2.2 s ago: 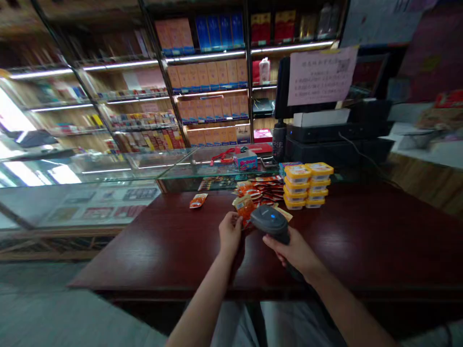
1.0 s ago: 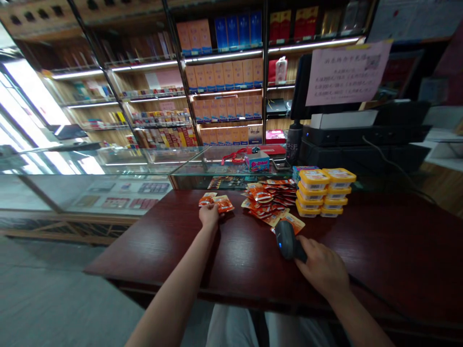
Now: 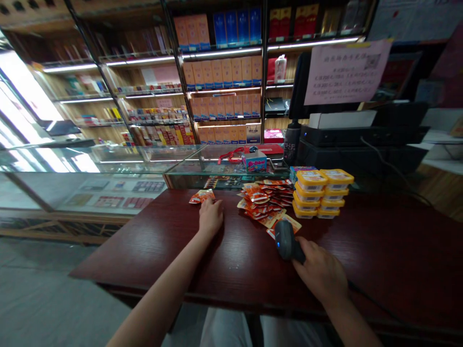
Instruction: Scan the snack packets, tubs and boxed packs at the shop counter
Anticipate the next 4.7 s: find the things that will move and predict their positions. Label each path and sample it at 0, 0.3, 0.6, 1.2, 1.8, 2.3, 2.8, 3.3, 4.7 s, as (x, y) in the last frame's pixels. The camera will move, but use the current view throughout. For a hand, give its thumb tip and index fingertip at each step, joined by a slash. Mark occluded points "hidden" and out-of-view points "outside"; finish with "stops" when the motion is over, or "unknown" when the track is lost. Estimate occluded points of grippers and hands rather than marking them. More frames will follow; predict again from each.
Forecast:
dark gray barcode scanner: (287, 242) (292, 240) (293, 239) (294, 238) (286, 230) (274, 242) (275, 243) (280, 240) (283, 240)
orange snack packet: (288, 225) (288, 225) (285, 241) (279, 243) (242, 215) (240, 217) (241, 216) (241, 216) (205, 195)
left hand: (222, 210)/(225, 203) (274, 239)/(276, 229) (277, 245)/(278, 237) (269, 250)/(262, 235) (247, 222)/(241, 214) (247, 225)/(242, 215) (247, 225)/(243, 215) (244, 225)/(241, 216) (210, 203)/(213, 197)
right hand: (298, 255)/(297, 242) (302, 253)/(303, 240) (302, 254)/(303, 241) (303, 253)/(304, 240) (286, 246)/(288, 235) (260, 258)/(266, 255) (262, 259)/(269, 259) (269, 249)/(268, 244) (280, 246)/(270, 240)

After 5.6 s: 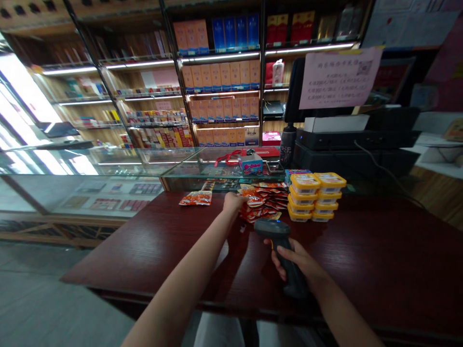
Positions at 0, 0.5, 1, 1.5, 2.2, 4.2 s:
dark gray barcode scanner: (279, 242) (279, 244) (260, 230) (255, 225) (253, 247) (254, 245)
orange snack packet: (245, 202) (237, 211) (236, 212) (233, 210) (213, 202) (204, 199)
left hand: (250, 197)/(244, 201) (234, 220)/(229, 223) (231, 223)/(227, 227) (228, 221)/(225, 225) (208, 206)/(207, 206) (229, 197)/(227, 199)
right hand: (275, 247)/(267, 242) (275, 244)/(267, 242) (247, 235)/(254, 238) (247, 241)/(253, 235) (266, 258)/(261, 243) (265, 256)/(262, 241)

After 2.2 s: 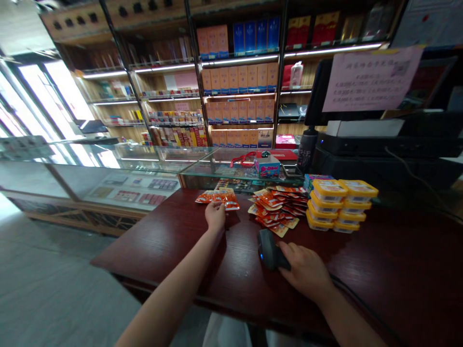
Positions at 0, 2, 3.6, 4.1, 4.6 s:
dark gray barcode scanner: (270, 251) (271, 248) (264, 230) (264, 248) (265, 248)
orange snack packet: (229, 200) (220, 197) stops
orange snack packet: hidden (253, 195) (242, 209) (238, 209) (204, 210)
left hand: (224, 205)/(224, 205) (246, 197)/(245, 199) (240, 216)/(240, 212) (234, 213)/(229, 212) (207, 211)/(204, 209)
right hand: (284, 263)/(278, 247) (283, 261)/(280, 246) (261, 247)/(266, 237) (275, 261)/(271, 245) (275, 260)/(271, 243)

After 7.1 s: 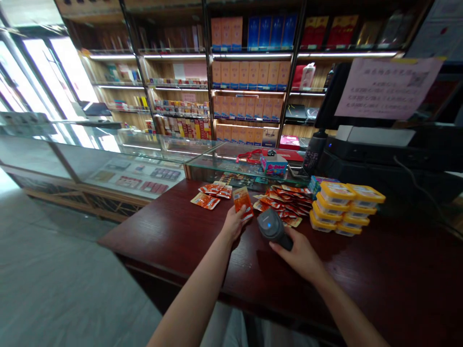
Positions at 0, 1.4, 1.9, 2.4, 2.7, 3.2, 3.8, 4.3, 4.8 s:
dark gray barcode scanner: (273, 228) (270, 240) (271, 245) (274, 243) (274, 241) (274, 241) (276, 237) (276, 235) (276, 233)
orange snack packet: (242, 202) hidden (228, 206) (221, 204) stops
orange snack packet: hidden hidden hidden hidden (263, 200) (257, 196) (249, 203) stops
right hand: (271, 242)/(272, 234) (277, 254)/(277, 242) (281, 259)/(278, 243) (283, 255)/(282, 242) (283, 254)/(282, 242) (283, 253)/(282, 242) (278, 250)/(279, 240) unknown

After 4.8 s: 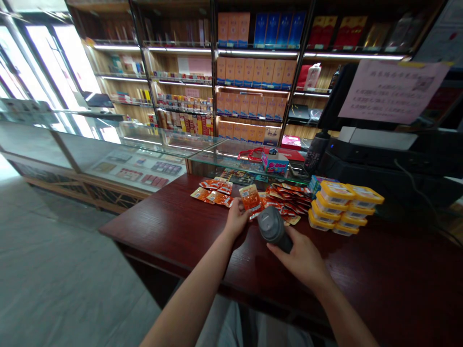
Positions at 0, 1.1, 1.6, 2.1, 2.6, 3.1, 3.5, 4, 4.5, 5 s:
dark gray barcode scanner: (274, 228) (270, 241) (270, 239) (271, 239) (271, 239) (280, 222) (279, 221) (276, 227) (274, 240) (274, 241)
orange snack packet: (250, 200) (203, 195) stops
orange snack packet: hidden hidden hidden hidden (250, 199) (252, 200) (252, 200) (250, 199) (225, 201) (224, 199)
left hand: (255, 210)/(247, 204) (206, 195)/(206, 196) (248, 202)/(248, 201) unknown
right hand: (270, 243)/(273, 232) (280, 253)/(277, 239) (280, 253)/(277, 239) (280, 251)/(278, 238) (281, 253)/(278, 237) (271, 235)/(274, 230) (269, 232)/(275, 235) (274, 241)/(276, 230) (283, 253)/(281, 240) (283, 255)/(281, 242)

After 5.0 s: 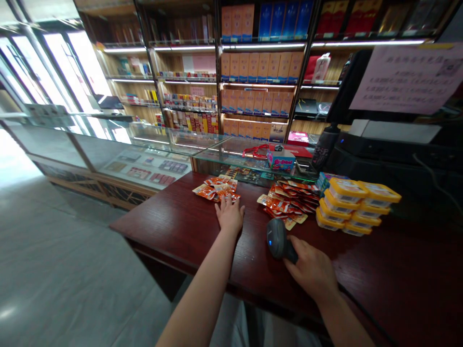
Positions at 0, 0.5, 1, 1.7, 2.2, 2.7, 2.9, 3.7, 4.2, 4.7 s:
dark gray barcode scanner: (279, 240) (280, 239) (281, 238) (281, 238) (284, 233) (280, 226) (281, 227) (280, 239) stops
orange snack packet: hidden hidden (266, 204) (257, 202) (255, 210) (253, 206) (252, 206) (241, 199) (208, 195) (203, 195)
left hand: (243, 207)/(241, 200) (239, 208)/(234, 202) (262, 205)/(262, 212) (250, 195)/(248, 196) (263, 210)/(256, 200) (263, 208)/(260, 201) (263, 208)/(259, 201) (245, 200)/(236, 193) (204, 193)/(202, 190) (211, 200)/(210, 196)
right hand: (289, 254)/(287, 241) (289, 253)/(289, 241) (290, 250)/(290, 239) (290, 250)/(289, 239) (288, 244)/(288, 233) (273, 241)/(276, 238) (273, 242)/(277, 243) (289, 252)/(286, 238) stops

